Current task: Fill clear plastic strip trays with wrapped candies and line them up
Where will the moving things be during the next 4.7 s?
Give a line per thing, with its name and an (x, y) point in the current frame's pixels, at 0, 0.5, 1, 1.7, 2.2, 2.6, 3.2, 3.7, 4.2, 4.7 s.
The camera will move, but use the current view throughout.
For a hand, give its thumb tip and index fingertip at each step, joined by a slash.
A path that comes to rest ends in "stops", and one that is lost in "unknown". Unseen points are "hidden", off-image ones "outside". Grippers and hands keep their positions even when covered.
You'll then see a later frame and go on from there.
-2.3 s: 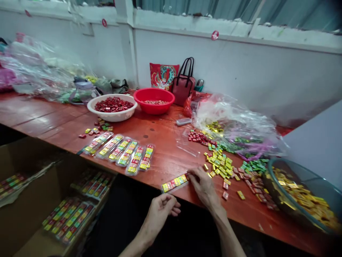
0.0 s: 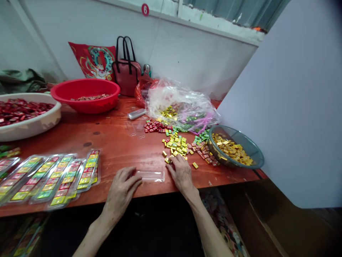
clear plastic strip tray: (150, 176) (158, 176) (155, 174) (149, 174) (153, 176) (155, 177) (157, 178) (166, 176) stops
yellow wrapped candy: (167, 161) (165, 165) (153, 180) (152, 174) (156, 171) (153, 176) stops
left hand: (140, 181)/(141, 178) (152, 171)/(151, 161) (153, 179)/(153, 176) (146, 178)/(148, 173) (150, 183)/(150, 172) (151, 180)/(151, 167) (158, 180)/(157, 164) stops
right hand: (169, 164)/(168, 162) (168, 166)/(167, 165) (157, 183)/(155, 177) (155, 171)/(152, 172) (159, 167)/(157, 169) (155, 173)/(150, 173) (156, 174)/(153, 175) (197, 166)/(193, 165) (184, 170)/(183, 172) (188, 166)/(186, 169)

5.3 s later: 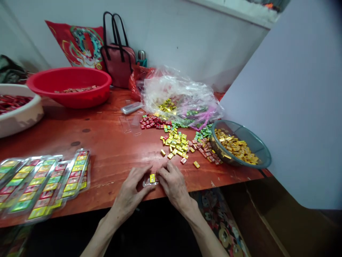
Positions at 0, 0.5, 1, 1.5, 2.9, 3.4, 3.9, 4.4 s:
red wrapped candy: hidden hidden (163, 150) hidden (158, 177) stops
right hand: (158, 175)/(156, 177) (166, 138)/(164, 137) (162, 156)/(162, 153) (157, 171)/(159, 174) (165, 175)/(162, 176) (193, 131)/(190, 130) (194, 132)/(191, 130) (187, 163)/(185, 160)

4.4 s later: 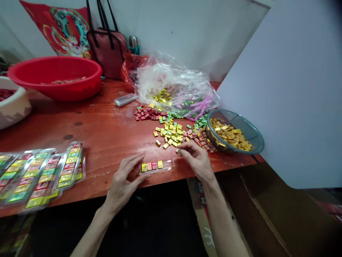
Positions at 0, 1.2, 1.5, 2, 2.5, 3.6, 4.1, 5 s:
green wrapped candy: (180, 151) (162, 190) (160, 190) (165, 163) (162, 162) hidden hidden hidden
red wrapped candy: hidden hidden hidden hidden hidden (148, 113) (163, 129) hidden
left hand: (147, 172)/(144, 156) (162, 195)/(158, 184) (160, 191)/(157, 182) (162, 171)/(166, 163) (160, 168)/(162, 164) (160, 169)/(163, 164) (161, 168)/(163, 162) (160, 168)/(165, 162)
right hand: (181, 151)/(179, 148) (167, 191)/(162, 190) (164, 193)/(157, 192) (169, 162)/(167, 164) (165, 161)/(165, 164) (147, 114)/(147, 114) (162, 130)/(161, 131) (206, 147)/(205, 143)

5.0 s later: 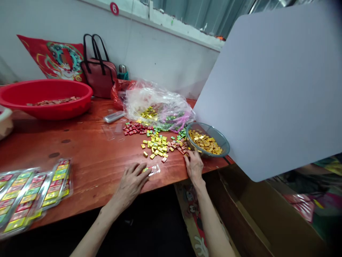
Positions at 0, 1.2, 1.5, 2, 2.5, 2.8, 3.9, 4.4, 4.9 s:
clear plastic strip tray: (145, 171) (145, 172) (146, 171) (146, 172) (143, 172) (123, 182) (84, 181) stops
pink wrapped candy: hidden (176, 159) (174, 158) (156, 169) (155, 169) (137, 171) (87, 165) stops
left hand: (148, 176)/(152, 170) (148, 176)/(151, 169) (148, 176)/(151, 169) (149, 176)/(151, 169) (143, 178)/(143, 167) (111, 214)/(114, 216) unknown
right hand: (187, 154)/(186, 151) (174, 158)/(175, 159) (173, 159)/(171, 155) (156, 168)/(154, 166) (156, 168)/(156, 165) (137, 168)/(134, 168) (124, 127)/(123, 125) (119, 126)/(119, 127) (123, 126)/(122, 128)

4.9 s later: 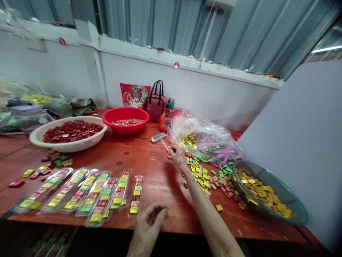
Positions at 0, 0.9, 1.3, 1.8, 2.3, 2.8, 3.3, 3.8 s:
clear plastic strip tray: (166, 147) (181, 252) (181, 251) (187, 220) (183, 207) (188, 205) stops
clear plastic strip tray: (166, 146) (180, 249) (180, 248) (166, 212) (164, 172) (162, 175) stops
yellow wrapped candy: hidden hidden hidden hidden hidden (203, 188) (203, 184) (206, 200)
left hand: (167, 208)/(167, 208) (186, 256)/(175, 212) (186, 255)/(177, 212) (171, 205)/(168, 188) (171, 170)/(169, 162) (186, 213)/(186, 207) (184, 211)/(184, 206) (186, 215)/(187, 205)
right hand: (171, 150)/(168, 152) outside outside (198, 233)/(193, 234) (192, 217)/(191, 218) (203, 189)/(201, 188) (205, 183)/(202, 184) (207, 196)/(204, 198)

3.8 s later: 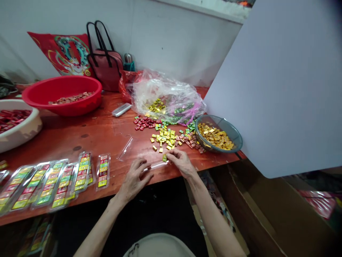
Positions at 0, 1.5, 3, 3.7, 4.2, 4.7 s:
yellow wrapped candy: (165, 158) (160, 164) (151, 169) stops
pink wrapped candy: hidden hidden (173, 153) (171, 151) (154, 168) (151, 168)
right hand: (166, 154)/(165, 156) (161, 160)/(159, 162) (172, 153)/(173, 153) (171, 152)/(170, 152) (153, 170)/(151, 169) (150, 169)/(150, 171)

